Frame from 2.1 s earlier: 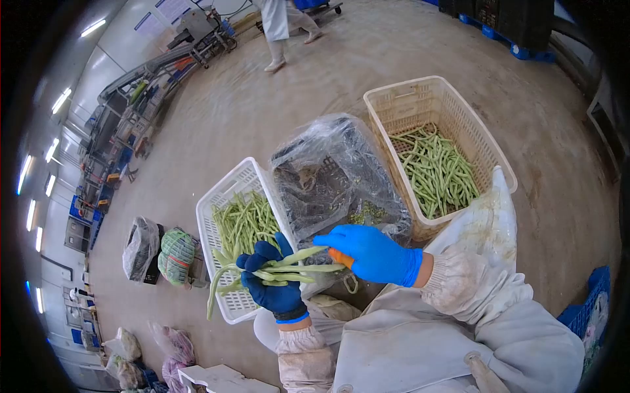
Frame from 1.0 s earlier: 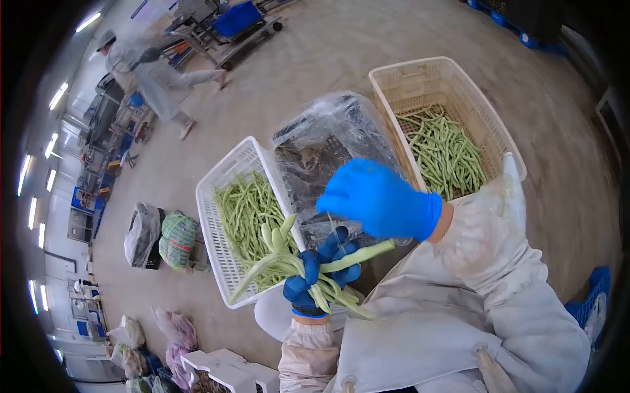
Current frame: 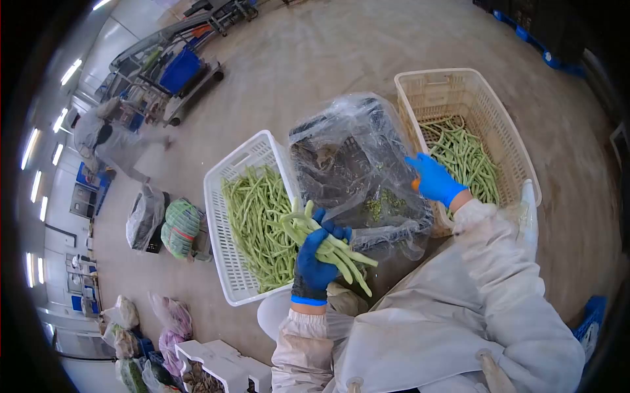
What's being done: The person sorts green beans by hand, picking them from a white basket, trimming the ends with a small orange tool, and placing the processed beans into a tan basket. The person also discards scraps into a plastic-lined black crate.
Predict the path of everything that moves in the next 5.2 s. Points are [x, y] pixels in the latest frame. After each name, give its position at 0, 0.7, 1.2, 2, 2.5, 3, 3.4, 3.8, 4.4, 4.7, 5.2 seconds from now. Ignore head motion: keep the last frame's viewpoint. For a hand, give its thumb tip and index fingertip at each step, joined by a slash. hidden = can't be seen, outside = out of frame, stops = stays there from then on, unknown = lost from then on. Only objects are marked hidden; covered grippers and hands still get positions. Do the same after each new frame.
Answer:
small orange trimming tool: [415, 184] [414, 254] [411, 249] [406, 247] [405, 251] [404, 267] [439, 203] [403, 240] [403, 233] [404, 230] [395, 230]
single curled green bean: hidden hidden hidden [363, 289] [356, 252] [372, 262] [352, 285] [366, 219] [382, 244] [332, 191] [474, 124]
left hand: [322, 235]/[323, 213] [386, 138]/[392, 128] [366, 290]/[364, 283] [364, 281]/[361, 275] [350, 240]/[348, 239] [363, 249]/[362, 251] [376, 269]/[373, 273] [353, 217]/[349, 214] [373, 225]/[371, 215] [331, 199]/[323, 194] [413, 123]/[405, 106]
right hand: [416, 175]/[410, 158] [419, 254]/[418, 249] [410, 247]/[408, 240] [404, 245]/[400, 239] [396, 249]/[385, 246] [400, 268]/[393, 262] [436, 202]/[432, 194] [397, 237]/[385, 215] [389, 265]/[382, 256] [399, 225]/[391, 226] [393, 227]/[388, 213]

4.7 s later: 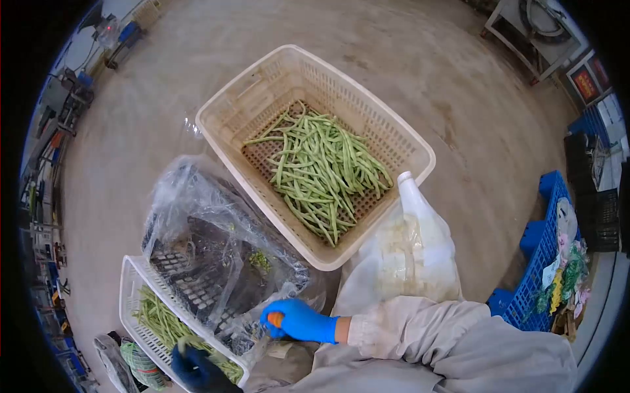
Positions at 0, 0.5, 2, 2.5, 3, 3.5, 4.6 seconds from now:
small orange trimming tool: [276, 319] [268, 324] [264, 320] [261, 321] [260, 323] [266, 319] outside
single curled green bean: [182, 347] [268, 166] hidden hidden hidden hidden hidden
bunch of green beans: hidden hidden hidden [170, 334] [163, 362] [149, 387] outside
left hand: [189, 349]/[181, 345] [180, 250]/[164, 226] [163, 331]/[168, 339] [182, 340]/[181, 339] [171, 368]/[171, 361] [154, 387]/[152, 380] outside/[275, 391]
right hand: [266, 321]/[262, 322] [263, 323]/[251, 310] [262, 317]/[253, 311] [259, 318]/[251, 312] [256, 320]/[249, 315] [260, 321]/[260, 316] outside

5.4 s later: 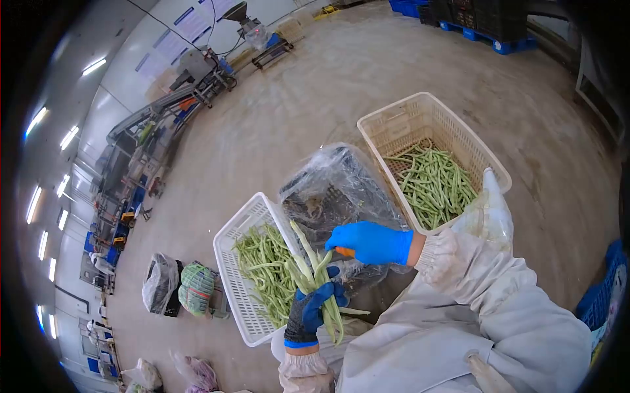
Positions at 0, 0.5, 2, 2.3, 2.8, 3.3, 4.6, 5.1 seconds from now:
small orange trimming tool: [345, 252] [368, 208] [359, 219] [367, 206] [343, 247] [352, 274] [362, 230] [376, 231]
bunch of green beans: [320, 285] [327, 286] [331, 278] [336, 284] [337, 286] [329, 281] [327, 266] [299, 278]
left hand: [330, 287]/[332, 272] [337, 287]/[340, 273] [341, 287]/[332, 277] [344, 294]/[329, 280] [338, 296]/[328, 277] [331, 291]/[317, 270] [337, 274]/[324, 264] [293, 270]/[294, 256]
right hand: [339, 252]/[328, 247] [362, 205]/[354, 199] [357, 218]/[352, 215] [364, 204]/[352, 193] [349, 244]/[342, 239] [348, 276]/[344, 274] [362, 227]/[356, 222] [373, 224]/[367, 214]

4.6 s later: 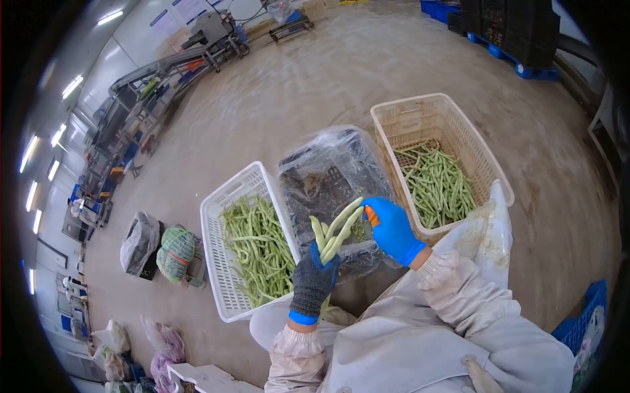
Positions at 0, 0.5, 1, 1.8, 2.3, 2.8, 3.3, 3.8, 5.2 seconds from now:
small orange trimming tool: [371, 215] [382, 219] [341, 269] [377, 225] [346, 260] [344, 245] [337, 262] [354, 225] [338, 252]
bunch of green beans: [327, 248] [295, 256] [286, 261] [275, 263] [279, 261] [263, 257] [271, 259] [265, 257] [292, 249]
left hand: [335, 258]/[323, 245] [291, 247]/[293, 231] [286, 252]/[282, 240] [267, 253]/[260, 241] [270, 252]/[264, 243] [250, 248]/[241, 237] [267, 248]/[257, 236] [249, 251]/[245, 236] [269, 245]/[276, 231]
right hand: [371, 212]/[366, 206] [380, 211]/[376, 200] [335, 265]/[330, 259] [375, 218]/[371, 209] [342, 259]/[337, 258] [340, 240]/[332, 230] [332, 263]/[326, 260] [349, 220]/[340, 203] [333, 247]/[328, 243]

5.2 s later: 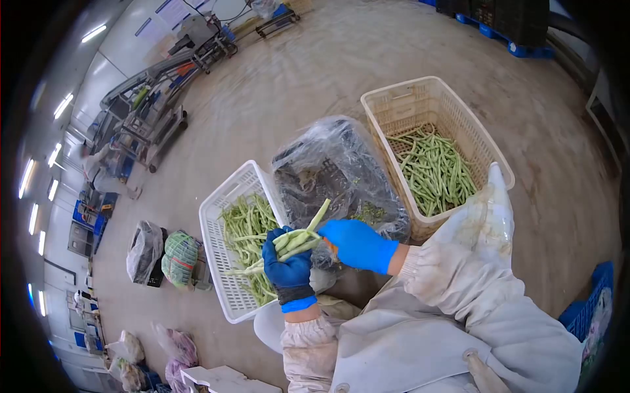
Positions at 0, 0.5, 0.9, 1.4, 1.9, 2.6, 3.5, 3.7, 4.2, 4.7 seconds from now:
small orange trimming tool: [333, 249] [341, 227] [324, 244] hidden hidden [354, 238] [354, 238] [355, 239] [360, 238] [288, 258]
bunch of green beans: [287, 248] [288, 246] [293, 248] [295, 245] [407, 132] hidden hidden hidden hidden hidden
bunch of green beans: hidden hidden hidden hidden hidden hidden [220, 240] [225, 248] [223, 269] [220, 246]
left hand: [265, 246]/[271, 231] [262, 247]/[268, 235] [274, 246]/[282, 232] [276, 241]/[280, 230] [373, 168]/[364, 156] [242, 233]/[243, 241] [228, 252]/[221, 244] [233, 266]/[225, 256] [218, 274]/[207, 260] [229, 248]/[228, 240]
right hand: [327, 243]/[322, 239] [340, 223]/[339, 217] [318, 244]/[322, 238] [360, 205]/[360, 202] [367, 218]/[366, 201] [349, 235]/[351, 231] [349, 236]/[350, 233] [351, 237]/[354, 235] [357, 237]/[358, 234] [280, 257]/[277, 242]

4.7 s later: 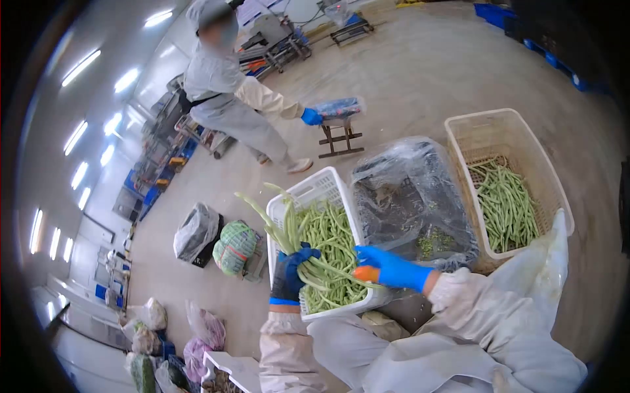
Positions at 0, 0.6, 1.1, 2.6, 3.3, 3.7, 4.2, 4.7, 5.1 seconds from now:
small orange trimming tool: [366, 274] [403, 227] [387, 271] [427, 280] [434, 255] [430, 265] [422, 269] [422, 278] [422, 290]
bunch of green beans: [297, 251] [387, 284] [411, 312] [393, 300] [392, 294] stops
left hand: [307, 254]/[307, 246] [394, 307]/[396, 295] [420, 327]/[431, 314] [405, 301]/[403, 289] [400, 299]/[401, 283] [405, 294]/[405, 281] [404, 294]/[401, 279] [404, 295]/[400, 280] [408, 302]/[396, 283]
right hand: [360, 272]/[357, 256] [396, 225]/[385, 227] [376, 272]/[372, 270] [420, 275]/[412, 266] [436, 252]/[428, 247] [426, 260]/[416, 246] [417, 268]/[411, 249] [419, 278]/[410, 266] [420, 291]/[413, 284]

